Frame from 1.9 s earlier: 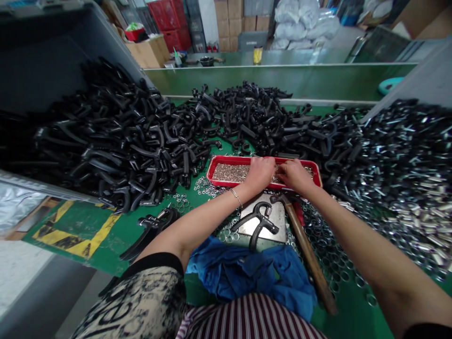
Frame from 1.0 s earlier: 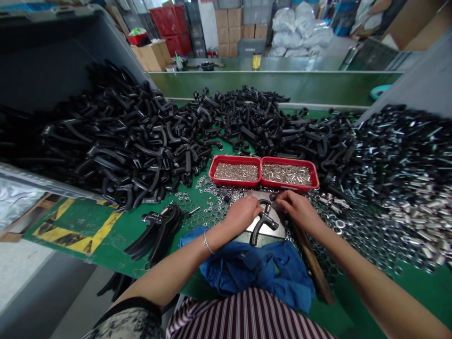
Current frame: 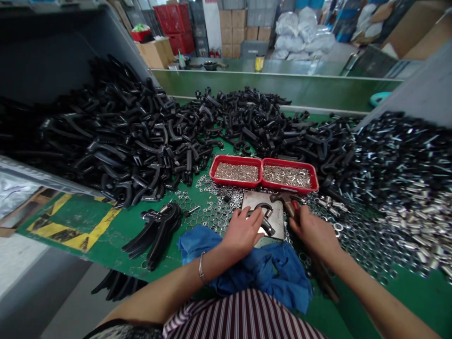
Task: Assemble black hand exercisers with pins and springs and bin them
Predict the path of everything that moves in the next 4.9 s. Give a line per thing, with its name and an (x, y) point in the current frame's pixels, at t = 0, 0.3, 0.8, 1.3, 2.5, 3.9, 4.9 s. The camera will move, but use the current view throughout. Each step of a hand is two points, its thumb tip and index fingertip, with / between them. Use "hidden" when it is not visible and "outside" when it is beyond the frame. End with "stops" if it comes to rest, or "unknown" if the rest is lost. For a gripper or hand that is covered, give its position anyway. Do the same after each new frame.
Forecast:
black hand exerciser: (264, 221) (264, 221) (263, 211) (259, 214) (259, 217) (260, 216) (264, 215)
wooden-handled hammer: (308, 241) (317, 241) (347, 261) (332, 230) stops
red-handled screwdriver: (298, 213) (298, 213) (298, 213) (291, 204) (276, 194) hidden hidden
left hand: (265, 233)/(266, 215) (261, 229)/(264, 214) (259, 222)/(270, 203) (248, 213)/(254, 200) (258, 219)/(255, 205) (228, 171)/(229, 172) (259, 210)/(256, 210)
right hand: (293, 220)/(300, 217) (297, 221)/(300, 213) (328, 225)/(327, 219) (290, 206)/(295, 208) (273, 196)/(275, 197) (248, 173)/(249, 176) (281, 197)/(281, 197)

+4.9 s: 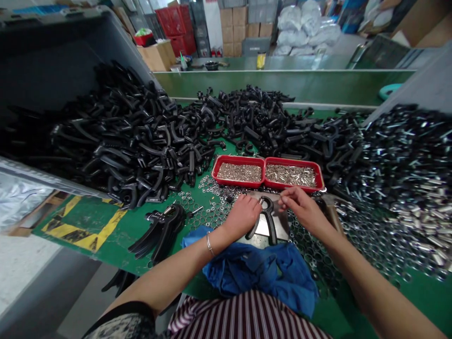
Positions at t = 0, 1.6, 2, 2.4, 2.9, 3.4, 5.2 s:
wooden-handled hammer: (337, 226) (346, 247) (334, 239) (318, 229) (299, 229) (316, 241) hidden
left hand: (261, 210)/(258, 210) (232, 172)/(233, 172) (238, 180)/(238, 181) (238, 186)/(237, 186) (248, 196)/(249, 195) (262, 194)/(263, 196) (266, 218)/(265, 211)
right hand: (283, 197)/(284, 197) (326, 221)/(336, 219) unknown

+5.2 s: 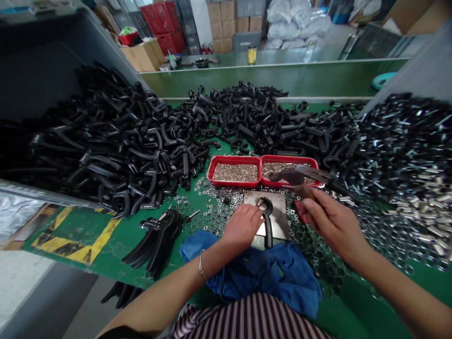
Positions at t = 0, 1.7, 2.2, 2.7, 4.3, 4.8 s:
black hand exerciser: (266, 215) (133, 241) hidden hidden hidden hidden
bunch of black hand exercisers: (157, 239) (157, 239) (145, 247) (110, 261) outside (96, 277)
left hand: (265, 219)/(263, 212) (136, 248)/(133, 246) (147, 236)/(157, 242) (122, 286)/(119, 251) outside/(68, 333) (97, 275)/(98, 271)

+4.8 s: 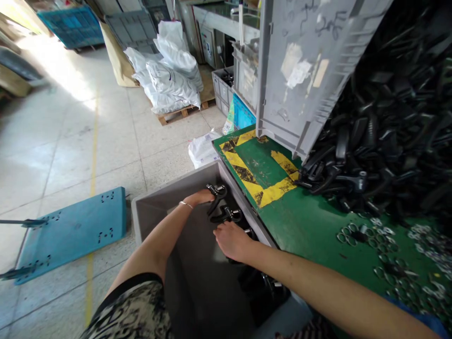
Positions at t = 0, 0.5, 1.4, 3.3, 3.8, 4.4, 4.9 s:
bunch of black hand exercisers: (216, 198) (220, 206) (249, 228) hidden hidden hidden hidden
black exerciser handle: hidden hidden hidden hidden hidden outside (444, 268)
left hand: (220, 198)/(218, 194) (226, 199)/(223, 195) (371, 225)/(372, 217) (450, 267)/(445, 269) (446, 268)/(446, 267) outside (444, 267)/(451, 269)
right hand: (219, 235)/(216, 234) (225, 292)/(222, 283) outside unknown

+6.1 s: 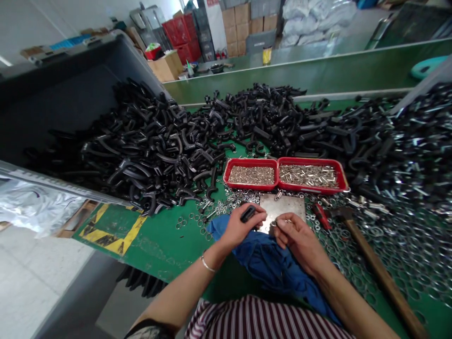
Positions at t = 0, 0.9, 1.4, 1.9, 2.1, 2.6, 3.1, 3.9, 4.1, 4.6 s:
black exerciser handle: (248, 214) (264, 229) (277, 216) (291, 234) (265, 197) (291, 219) (282, 221) (275, 216) (277, 213) (271, 220)
small metal spring with sleeve: (281, 223) (295, 223) (301, 218) (295, 213) (255, 173) (283, 198) (275, 202) (269, 192) (270, 187) (265, 193)
black-knobbed adjusting screw: hidden hidden hidden hidden hidden hidden hidden hidden outside (301, 213)
left hand: (264, 214)/(262, 213) (266, 235)/(272, 224) (280, 225)/(279, 209) (293, 218)/(290, 221) (270, 180)/(273, 185) (294, 204)/(297, 209) (284, 205)/(286, 206) (285, 194)/(282, 198) (284, 191)/(281, 193) (280, 196)/(277, 198)
right hand: (282, 220)/(281, 221) (294, 229)/(292, 221) (298, 220)/(300, 214) (310, 219)/(306, 214) (325, 241)/(323, 242) (322, 224)/(322, 220) (290, 218)/(292, 216) (450, 198)/(441, 195) outside/(444, 189) (299, 219)/(304, 213)

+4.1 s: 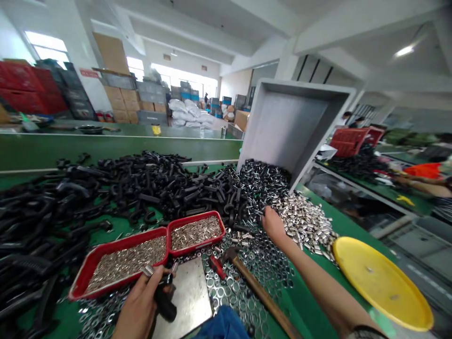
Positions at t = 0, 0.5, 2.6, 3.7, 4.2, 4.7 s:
black exerciser handle: (164, 301) (152, 323) outside (160, 320) stops
small metal spring with sleeve: (148, 272) (136, 287) hidden hidden hidden hidden
black-knobbed adjusting screw: (262, 217) (184, 288) hidden hidden hidden hidden
left hand: (163, 270)/(167, 270) (155, 282)/(160, 282) unknown
right hand: (261, 217)/(259, 215) (182, 298)/(188, 284) outside unknown

